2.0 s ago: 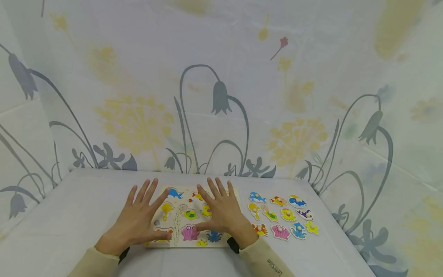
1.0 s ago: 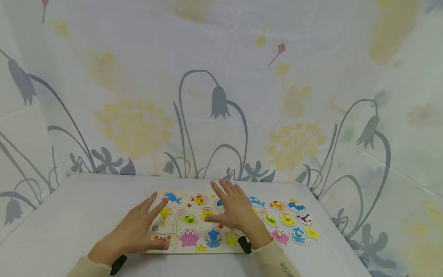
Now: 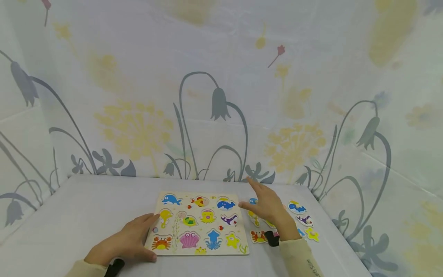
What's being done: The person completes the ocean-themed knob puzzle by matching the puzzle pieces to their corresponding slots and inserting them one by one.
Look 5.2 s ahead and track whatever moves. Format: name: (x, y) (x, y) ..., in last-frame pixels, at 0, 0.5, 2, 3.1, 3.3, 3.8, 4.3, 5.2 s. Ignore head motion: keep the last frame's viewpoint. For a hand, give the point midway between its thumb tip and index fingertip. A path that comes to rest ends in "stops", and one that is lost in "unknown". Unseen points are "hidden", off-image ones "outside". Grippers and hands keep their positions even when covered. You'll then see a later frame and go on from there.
light blue dolphin puzzle piece: (253, 202) (253, 202) (255, 202) (252, 201) (248, 199) (230, 196) (210, 195) (179, 197)
right hand: (245, 190) (248, 190) (256, 202) (254, 200) (249, 198) (231, 196) (212, 194) (185, 195)

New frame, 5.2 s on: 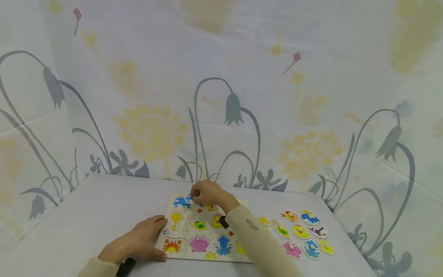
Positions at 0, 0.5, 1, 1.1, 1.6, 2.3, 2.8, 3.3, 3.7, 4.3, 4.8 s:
light blue dolphin puzzle piece: (190, 200) (183, 201) stops
right hand: (195, 198) (188, 198) (183, 200) (183, 200) (183, 201) (189, 199) (206, 204) (228, 206) (247, 205) (268, 206) (280, 210)

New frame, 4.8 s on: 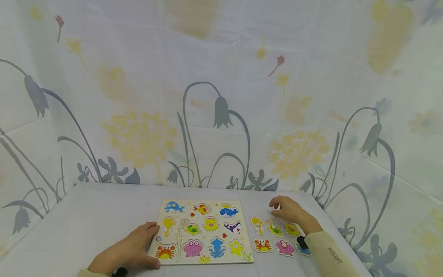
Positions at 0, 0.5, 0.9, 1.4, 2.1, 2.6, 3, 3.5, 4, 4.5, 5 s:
red and yellow fish puzzle piece: hidden (282, 215) (282, 215) (282, 216) (281, 214) (268, 210) (253, 206) (229, 204) (211, 207) (204, 208) (202, 209)
right hand: (272, 209) (278, 212) (281, 214) (282, 214) (281, 213) (268, 209) (253, 205) (230, 203) (212, 205) (206, 206) (203, 207)

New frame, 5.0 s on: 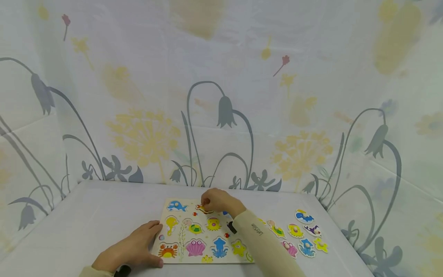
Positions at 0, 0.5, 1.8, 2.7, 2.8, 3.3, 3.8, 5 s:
right hand: (206, 207) (205, 208) (224, 208) (258, 213) (261, 213) (277, 215) (293, 212) (304, 216)

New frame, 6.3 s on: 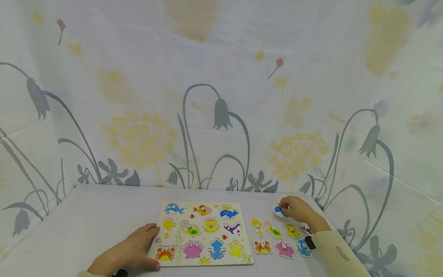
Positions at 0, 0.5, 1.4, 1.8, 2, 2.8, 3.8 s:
dark blue whale puzzle piece: (282, 210) (266, 208) (240, 209) (230, 211) (228, 212) stops
right hand: (282, 209) (267, 207) (241, 208) (233, 210) (230, 210) stops

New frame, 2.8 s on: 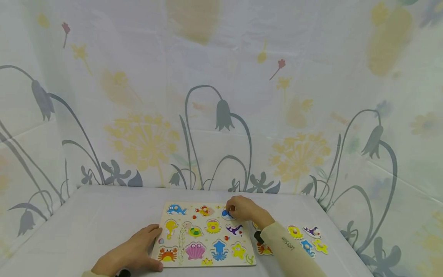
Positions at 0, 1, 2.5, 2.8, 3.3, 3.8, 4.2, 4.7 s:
right hand: (230, 212) (230, 212) (260, 216) (263, 219) (259, 226) (259, 227) (260, 226) (255, 223)

